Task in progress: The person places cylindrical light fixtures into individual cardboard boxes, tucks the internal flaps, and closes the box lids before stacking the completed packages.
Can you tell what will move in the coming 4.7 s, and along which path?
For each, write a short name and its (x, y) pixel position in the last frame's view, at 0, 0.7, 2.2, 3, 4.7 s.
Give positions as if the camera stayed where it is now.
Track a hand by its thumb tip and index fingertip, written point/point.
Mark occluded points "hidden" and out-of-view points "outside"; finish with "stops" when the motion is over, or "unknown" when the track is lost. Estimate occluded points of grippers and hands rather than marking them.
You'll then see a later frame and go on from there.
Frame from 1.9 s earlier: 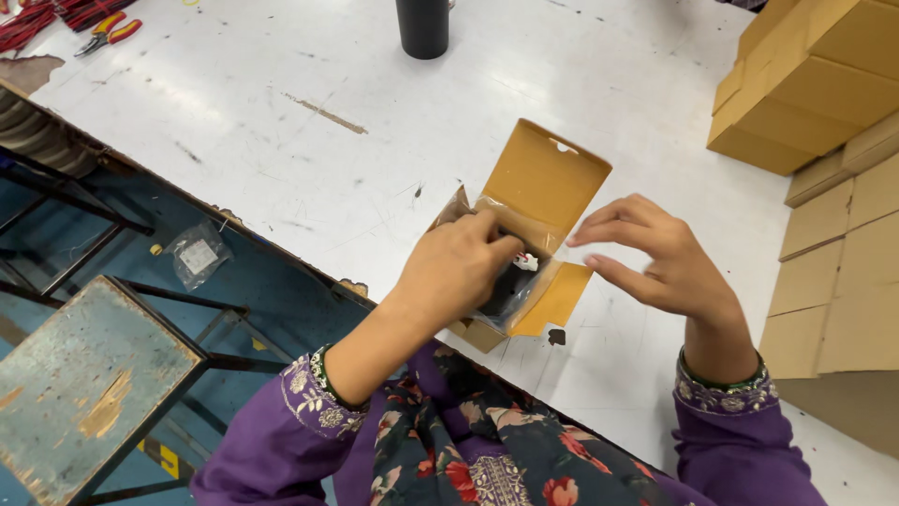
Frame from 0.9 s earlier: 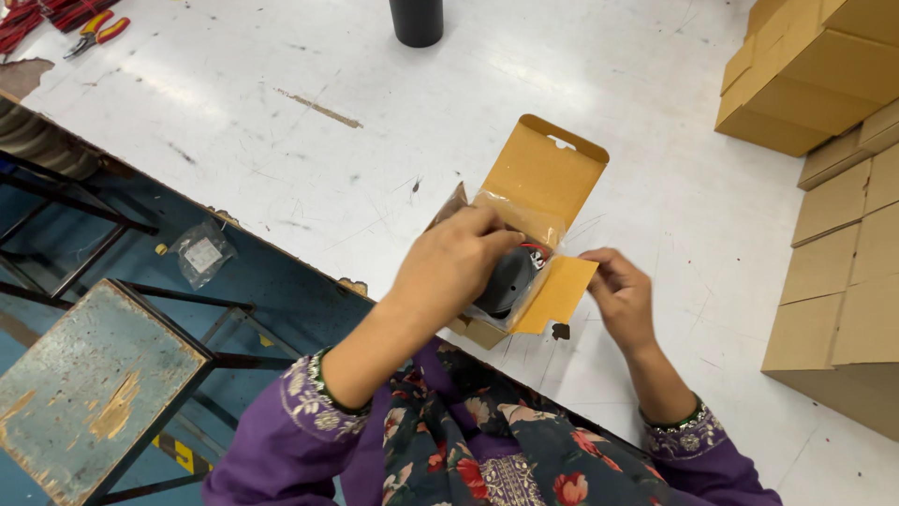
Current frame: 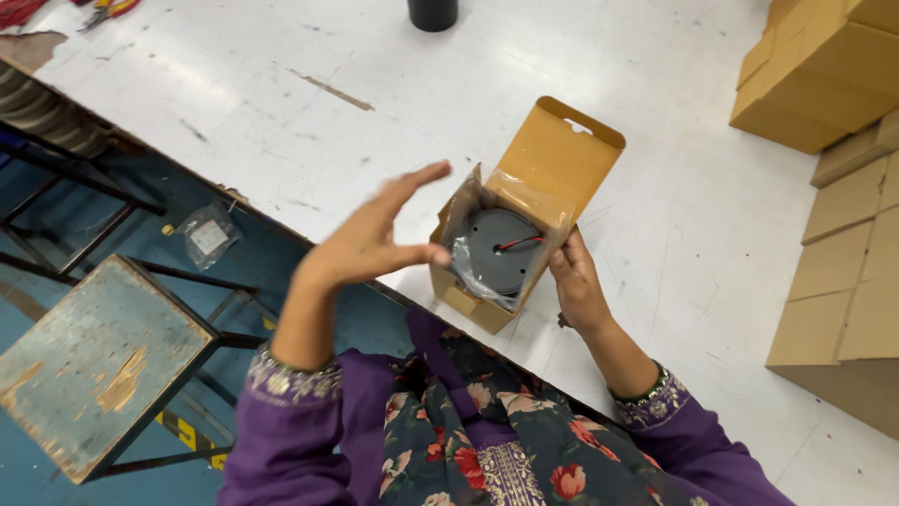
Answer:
small cardboard box: (506, 250) (534, 268) (530, 271) (531, 273) outside
clear plastic bag: (480, 281) (526, 311) hidden hidden hidden
left hand: (456, 272)/(455, 164) (484, 277)/(474, 222) (509, 333)/(505, 294) (511, 324)/(508, 293) (516, 292)/(516, 283)
right hand: (550, 253)/(546, 218) (554, 315)/(552, 252) (547, 334)/(540, 296) (532, 318)/(551, 313) unknown

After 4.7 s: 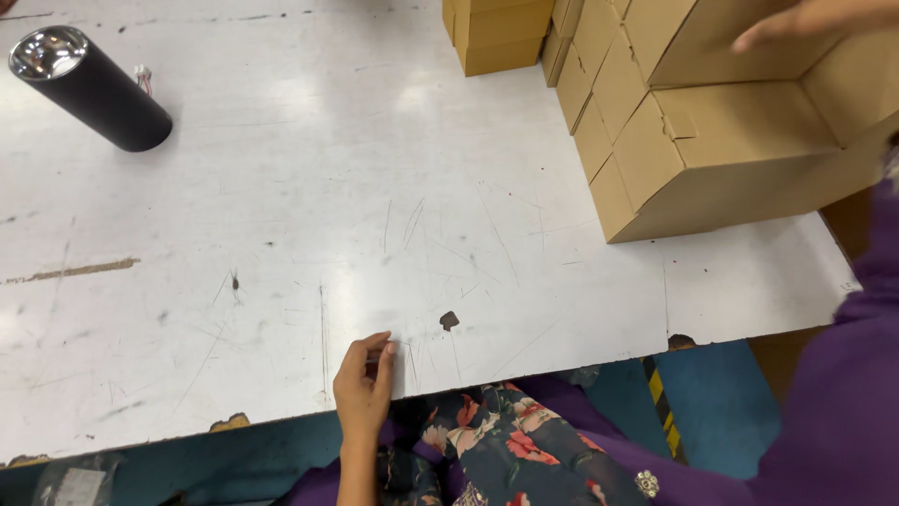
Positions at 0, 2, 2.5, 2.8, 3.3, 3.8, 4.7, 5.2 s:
small cardboard box: hidden outside outside outside (617, 309) (337, 331) (312, 372) (326, 363)
left hand: (391, 345)/(387, 336) (276, 348)/(278, 332) (245, 390)/(255, 361) (267, 380)/(280, 358) (268, 384)/(279, 362) (283, 443)/(236, 431) (354, 395)/(306, 402) (389, 400)/(363, 403)

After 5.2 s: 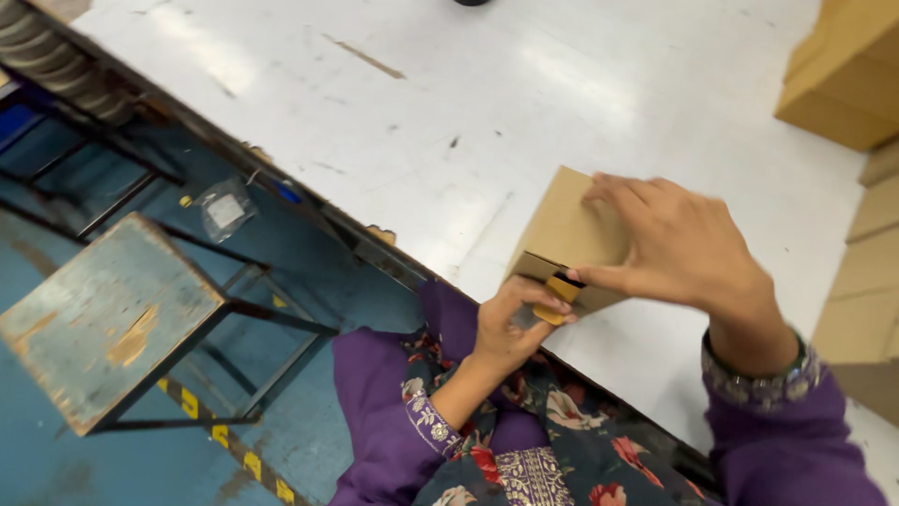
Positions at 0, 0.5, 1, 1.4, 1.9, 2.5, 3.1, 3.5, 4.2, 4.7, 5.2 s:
small cardboard box: (573, 246) (592, 255) (578, 249) (590, 251) (556, 235) (531, 235) stops
clear plastic bag: hidden (577, 274) (569, 259) (584, 257) (567, 237) (573, 223) (600, 213) (588, 221) (534, 223) (556, 191) (556, 191)
left hand: (563, 316)/(550, 301) (554, 315)/(546, 307) (554, 322)/(534, 295) (573, 238)/(562, 195) (488, 242)/(507, 235) (552, 239)/(553, 198) (564, 204)/(582, 168) (573, 184)/(581, 172) (513, 242)/(523, 234) (415, 148)/(416, 129) (448, 205)/(445, 198)
right hand: (574, 270)/(598, 187) (662, 144)/(633, 115) (679, 153)/(689, 133) (608, 318)/(597, 237) (633, 287)/(657, 266) (618, 201)/(607, 181) (653, 192)/(638, 156) (641, 179)/(631, 171) (688, 192)/(712, 176) unknown

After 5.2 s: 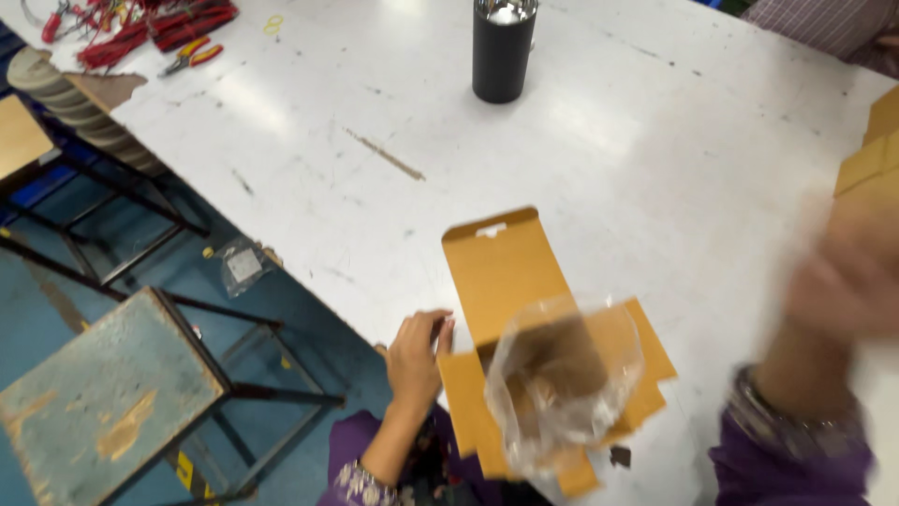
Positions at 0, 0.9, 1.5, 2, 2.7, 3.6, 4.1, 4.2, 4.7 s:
small cardboard box: (551, 387) (551, 387) (551, 387) (517, 343) (503, 353) (518, 357) (529, 383) stops
black cylindrical light fixture: (501, 48) (521, 42) (649, 243) (660, 350) (561, 349) (516, 384) (501, 359) (515, 365) (543, 372)
clear plastic bag: (562, 382) (562, 382) (562, 382) (542, 342) (517, 387) (550, 450) outside stops
left hand: (451, 323)/(448, 314) (447, 326)/(442, 315) (414, 291)/(422, 287) (508, 288)/(460, 235) (470, 237)/(469, 256) (486, 258)/(493, 257) (607, 318)/(624, 305) (621, 375)/(643, 371) (531, 364)/(548, 362)
right hand: (856, 171)/outside (497, 71)/(550, 27) (598, 266)/(667, 217) (614, 381)/(683, 322) (640, 345)/(547, 301) (566, 345)/(540, 277) (638, 342)/(649, 312) (630, 341)/(637, 317) (605, 340)/(614, 306)

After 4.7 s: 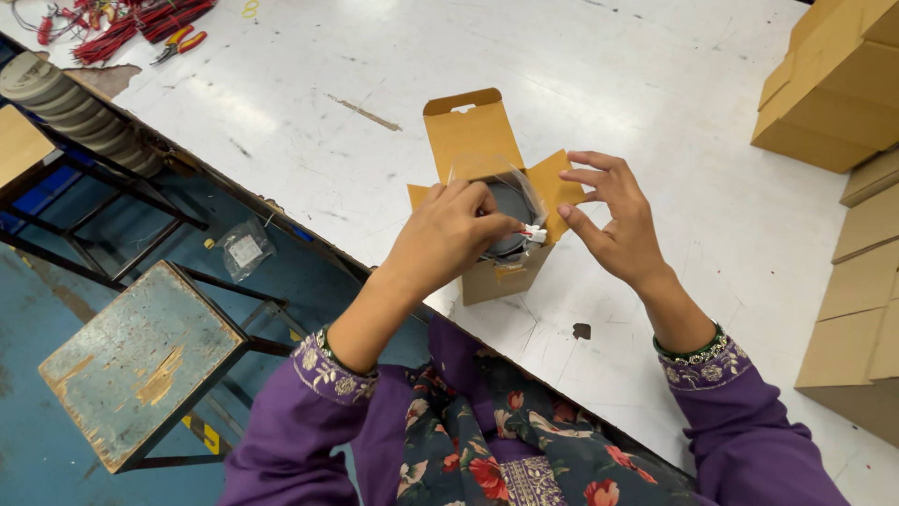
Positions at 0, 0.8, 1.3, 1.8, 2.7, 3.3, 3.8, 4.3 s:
small cardboard box: (499, 239) (509, 233) (504, 237) (505, 250) (496, 252) (507, 259) (503, 251) (504, 247)
black cylindrical light fixture: (506, 218) (483, 202) (502, 223) (505, 262) (492, 268) (500, 268) hidden hidden
left hand: (502, 235)/(516, 231) (548, 237)/(548, 238) (471, 183)/(448, 130) (510, 293)/(505, 247) (489, 223)/(474, 182) (480, 234)/(484, 202) (501, 309)/(488, 285) (523, 273)/(527, 241)
right hand: (561, 207)/(564, 176) (616, 176)/(597, 159) (571, 182)/(539, 164) (525, 224)/(513, 180) (508, 308)/(514, 276) (521, 303)/(516, 278) (523, 320)/(524, 271) (510, 301)/(522, 276)

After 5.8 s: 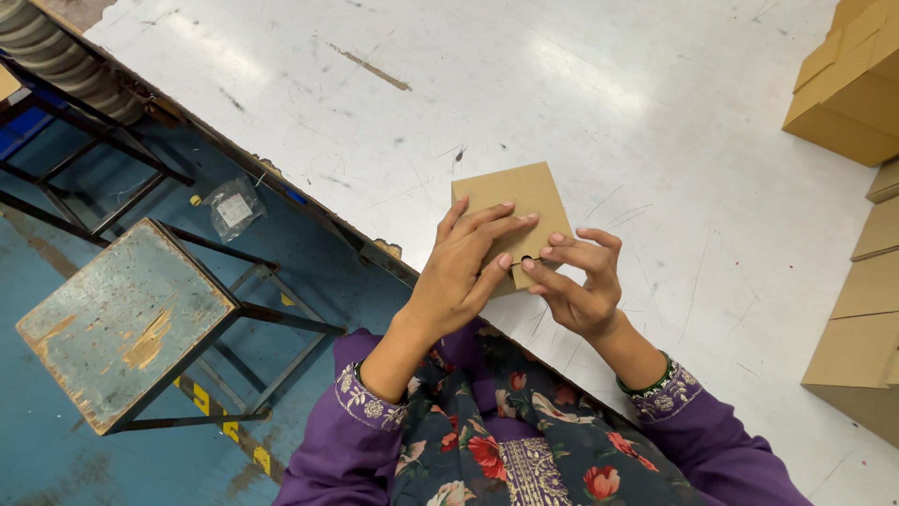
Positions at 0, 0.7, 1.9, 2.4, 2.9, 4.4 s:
small cardboard box: (511, 225) (515, 217) outside outside outside hidden
left hand: (509, 255)/(526, 219) (514, 270)/(495, 190) (579, 266)/(576, 240) (577, 276)/(577, 264) (552, 264)/(543, 260) (484, 269)/(482, 245)
right hand: (526, 288)/(528, 269) (530, 258)/(553, 245) outside unknown

